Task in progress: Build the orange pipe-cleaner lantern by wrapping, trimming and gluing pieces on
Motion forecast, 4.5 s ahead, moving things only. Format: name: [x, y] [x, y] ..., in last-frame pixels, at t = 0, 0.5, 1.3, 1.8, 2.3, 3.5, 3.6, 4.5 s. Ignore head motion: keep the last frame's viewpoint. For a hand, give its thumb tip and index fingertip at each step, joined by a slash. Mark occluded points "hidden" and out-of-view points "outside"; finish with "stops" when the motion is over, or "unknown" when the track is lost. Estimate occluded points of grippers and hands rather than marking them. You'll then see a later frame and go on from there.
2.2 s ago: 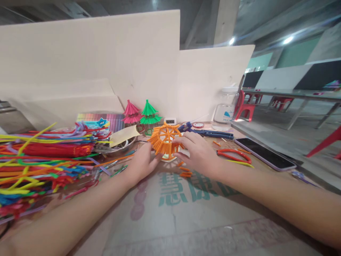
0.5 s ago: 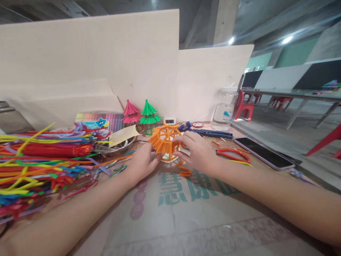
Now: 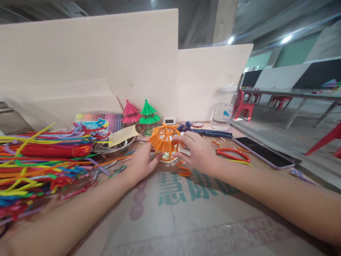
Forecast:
right hand: [173, 154]/[173, 142] [174, 152]/[173, 142] [190, 140]/[195, 144] [182, 133]/[179, 137] [181, 136]/[185, 140] unknown

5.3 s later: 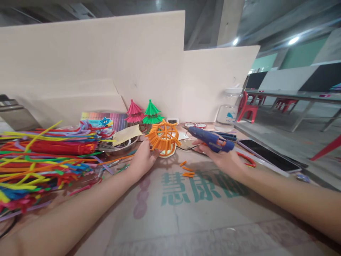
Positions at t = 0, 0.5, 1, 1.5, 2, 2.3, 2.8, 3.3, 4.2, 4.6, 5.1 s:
blue hot glue gun: [208, 138] [204, 153] [203, 153] stops
right hand: [199, 144]/[197, 143] [193, 160]/[198, 159] [193, 161]/[198, 158] [192, 161]/[198, 157] [193, 161]/[195, 155] [193, 161]/[194, 154] [191, 163]/[194, 154] [192, 163]/[193, 155] [194, 160]/[195, 151] [194, 160]/[195, 150] [192, 162]/[194, 151]

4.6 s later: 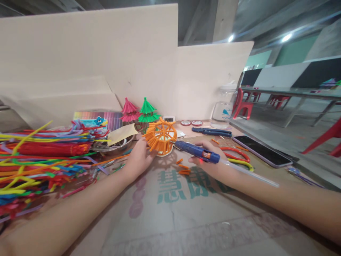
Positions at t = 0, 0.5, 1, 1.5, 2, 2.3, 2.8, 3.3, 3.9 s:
blue hot glue gun: [196, 151] [196, 151] [195, 152] [196, 151] [201, 133] [189, 122] [184, 126] stops
short orange pipe-cleaner piece: [180, 161] [180, 161] [180, 161] [180, 161] [180, 161] [180, 161] [180, 161] [179, 161] [180, 153]
right hand: [189, 158]/[191, 148] [188, 160]/[190, 149] [188, 160]/[189, 150] [189, 159]/[190, 149] [196, 140]/[196, 140] [187, 128]/[190, 128] [191, 131]/[192, 130] [181, 160]/[179, 162] [182, 148]/[172, 144]

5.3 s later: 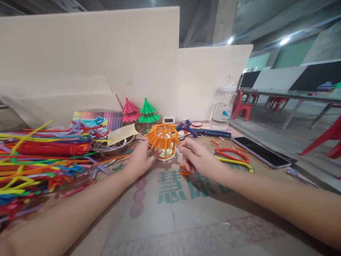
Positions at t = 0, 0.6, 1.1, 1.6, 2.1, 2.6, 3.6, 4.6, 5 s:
right hand: [179, 149]/[181, 153] [175, 145]/[176, 155] [174, 148]/[177, 160] [175, 148]/[175, 156] [173, 150]/[176, 155] [172, 150]/[175, 155] [182, 146]/[179, 140] [195, 128]/[197, 138] [194, 135]/[196, 138]

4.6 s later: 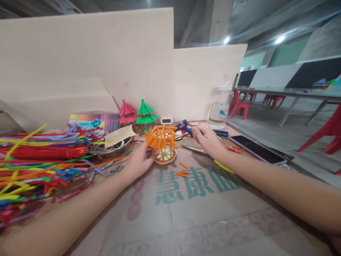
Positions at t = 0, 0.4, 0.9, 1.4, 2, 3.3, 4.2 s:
orange pipe-cleaner lantern: [161, 144] [161, 144] [162, 144] [162, 144] [162, 144] [158, 143] [156, 138]
blue hot glue gun: [183, 126] [183, 126] [183, 126] [183, 126] [183, 126] [190, 118] [193, 150]
left hand: [159, 151]/[159, 143] [160, 152]/[157, 146] [162, 154]/[158, 142] [163, 157]/[158, 149] [158, 154]/[155, 152] [155, 150]/[154, 142] [153, 149]/[152, 140]
right hand: [192, 128]/[195, 138] [191, 134]/[194, 138] [188, 142]/[192, 148] [189, 141]/[191, 147] [192, 139]/[190, 139] [186, 126]/[184, 127] [187, 156]/[189, 149]

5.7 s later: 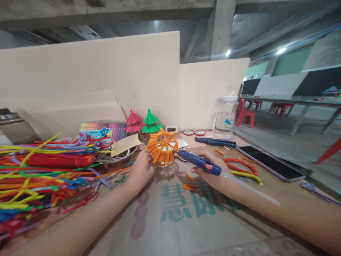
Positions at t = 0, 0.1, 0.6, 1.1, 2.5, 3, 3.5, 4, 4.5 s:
blue hot glue gun: [199, 161] [199, 162] [199, 162] [199, 162] [188, 136] stops
short orange pipe-cleaner piece: [191, 178] [191, 178] [191, 178] [191, 178] [191, 178] [192, 176] [178, 150] [179, 153] [180, 154]
right hand: [192, 169]/[193, 160] [192, 169]/[193, 160] [192, 170]/[193, 161] [193, 169]/[193, 161] [187, 142]/[191, 141] [193, 169]/[196, 171] [187, 157]/[184, 157] [183, 158]/[183, 163] [181, 160]/[186, 172]

